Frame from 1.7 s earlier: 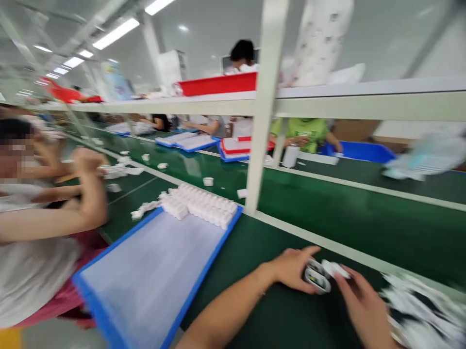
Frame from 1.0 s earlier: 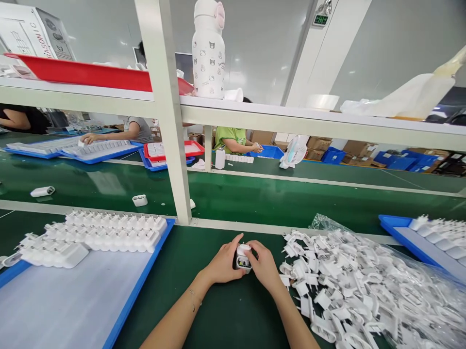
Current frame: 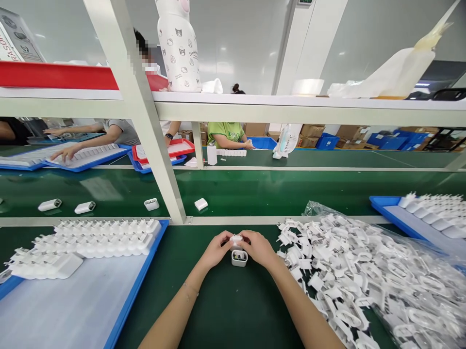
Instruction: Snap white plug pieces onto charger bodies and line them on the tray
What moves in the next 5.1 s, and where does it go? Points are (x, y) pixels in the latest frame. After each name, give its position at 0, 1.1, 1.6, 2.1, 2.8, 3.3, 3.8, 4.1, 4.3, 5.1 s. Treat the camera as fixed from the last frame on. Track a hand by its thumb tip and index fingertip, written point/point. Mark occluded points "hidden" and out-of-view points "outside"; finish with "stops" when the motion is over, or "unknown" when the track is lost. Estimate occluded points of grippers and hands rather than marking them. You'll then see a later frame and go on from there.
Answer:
white charger body: (238, 247) (236, 220) (229, 232) (220, 249) (141, 302) (55, 310) (68, 282) (76, 267) stops
white plug piece: (237, 239) (235, 205) (226, 210) (215, 216) (124, 291) (44, 307) hidden hidden hidden hidden
white charger body: (201, 204) (201, 204) (201, 204) (221, 205) (242, 207) (237, 223) (231, 233) (237, 244) (238, 241) (241, 243)
left hand: (234, 239)/(235, 240) (247, 245)/(230, 205) unknown

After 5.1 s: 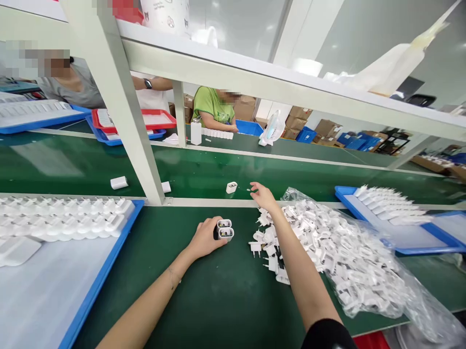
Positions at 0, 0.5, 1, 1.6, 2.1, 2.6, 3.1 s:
white charger body: (232, 187) (227, 206) (222, 221) stops
white plug piece: hidden hidden hidden (254, 215) (224, 204) (223, 218) (224, 218)
left hand: (226, 240)/(225, 223) (225, 247)/(218, 210) (227, 247)/(221, 210) (226, 249)/(222, 211) (223, 207)/(228, 199) (212, 226)/(221, 218) (216, 226)/(224, 220)
right hand: (251, 195)/(245, 186) (231, 207)/(227, 202) (269, 199)/(259, 195) (254, 216)/(254, 214) (222, 212)/(220, 202) (225, 219)/(222, 218) (225, 219)/(225, 218)

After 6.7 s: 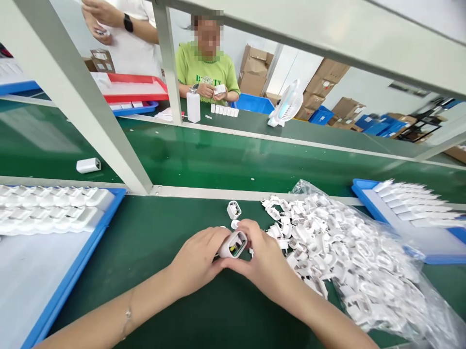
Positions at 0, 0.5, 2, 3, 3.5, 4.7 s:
white charger body: (233, 245) (208, 270) (227, 289) outside hidden outside
white plug piece: (236, 224) (238, 226) (228, 284) outside hidden hidden
white charger body: (234, 209) (234, 209) (234, 209) (234, 209) (233, 212) (185, 289)
left hand: (227, 257)/(233, 238) (208, 276)/(214, 264) (225, 298)/(227, 285) outside unknown
right hand: (229, 258)/(237, 227) (240, 228)/(239, 225) (233, 289)/(228, 291) (240, 273)/(240, 244) (237, 219)/(227, 202) (257, 274)/(260, 256)

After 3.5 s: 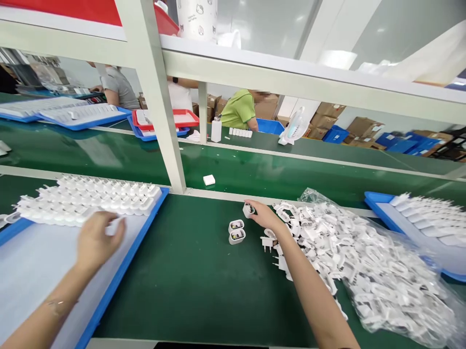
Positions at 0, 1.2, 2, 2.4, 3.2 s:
white charger body: (248, 210) (212, 259) (211, 263) (211, 265) (211, 267)
white plug piece: hidden (273, 252) (216, 337) (214, 260) (216, 260)
right hand: (252, 215)/(244, 201) (268, 257)/(271, 242) (224, 331)/(215, 326) (216, 262)/(213, 262) (218, 261)/(215, 262)

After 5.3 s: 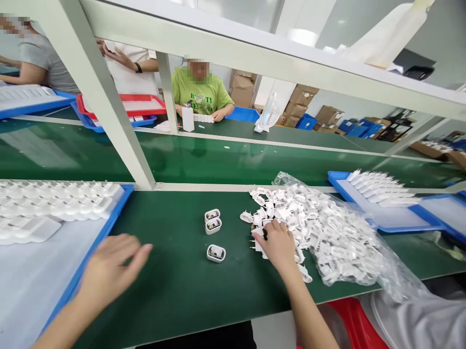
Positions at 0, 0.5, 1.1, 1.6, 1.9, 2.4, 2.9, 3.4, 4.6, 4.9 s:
white charger body: (213, 226) (213, 226) (213, 226) (213, 226) (213, 226) (213, 226) (213, 226) (213, 226) (217, 236) (216, 238)
white charger body: (216, 253) (216, 253) (215, 255) (214, 255) (215, 254) (216, 254) (169, 259) (57, 228) stops
white plug piece: hidden (254, 230) (216, 249) (218, 251) (219, 250) (218, 252) (166, 259) (48, 227) hidden hidden
white plug piece: hidden hidden hidden hidden hidden (243, 215) (243, 215) (243, 215) (237, 222) (217, 231)
left hand: (158, 245)/(152, 254) (203, 261)/(210, 243) (215, 259)/(215, 250) (215, 260)/(216, 251) (215, 260)/(216, 251) (214, 256)/(218, 253) (161, 269)/(162, 256) (61, 237)/(41, 255) (214, 242)/(210, 236) (215, 243)/(211, 236)
right hand: (259, 231)/(266, 231) (255, 233)/(257, 232) (221, 252)/(217, 250) (222, 252)/(217, 252) (222, 253)/(216, 252) (219, 252)/(217, 252) (225, 253)/(223, 231) (254, 213)/(250, 205) (238, 223)/(232, 221) (222, 231)/(221, 228)

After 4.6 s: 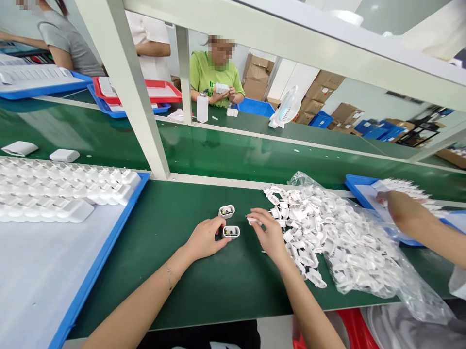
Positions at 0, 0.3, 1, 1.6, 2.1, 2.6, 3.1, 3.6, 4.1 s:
white charger body: (231, 232) (230, 233) (230, 234) (230, 233) (66, 217) (91, 212) stops
white plug piece: (253, 220) (233, 227) (232, 230) (231, 227) (55, 212) hidden hidden hidden hidden
white plug piece: hidden hidden hidden hidden (267, 220) (267, 220) (268, 217) (269, 215) (241, 209)
left hand: (228, 238)/(224, 231) (228, 239)/(224, 232) (228, 239)/(232, 229) (228, 235)/(231, 229) (83, 225)/(55, 227) (91, 220)/(78, 235) (207, 227)/(207, 207) (227, 219)/(229, 211) (227, 219)/(229, 213)
right hand: (254, 221)/(247, 218) (238, 227)/(236, 224) (238, 231)/(234, 227) (233, 235)/(231, 227) (243, 234)/(238, 224) (243, 234)/(237, 226) (271, 222)/(267, 208) (271, 219)/(265, 213) (242, 210)/(241, 207)

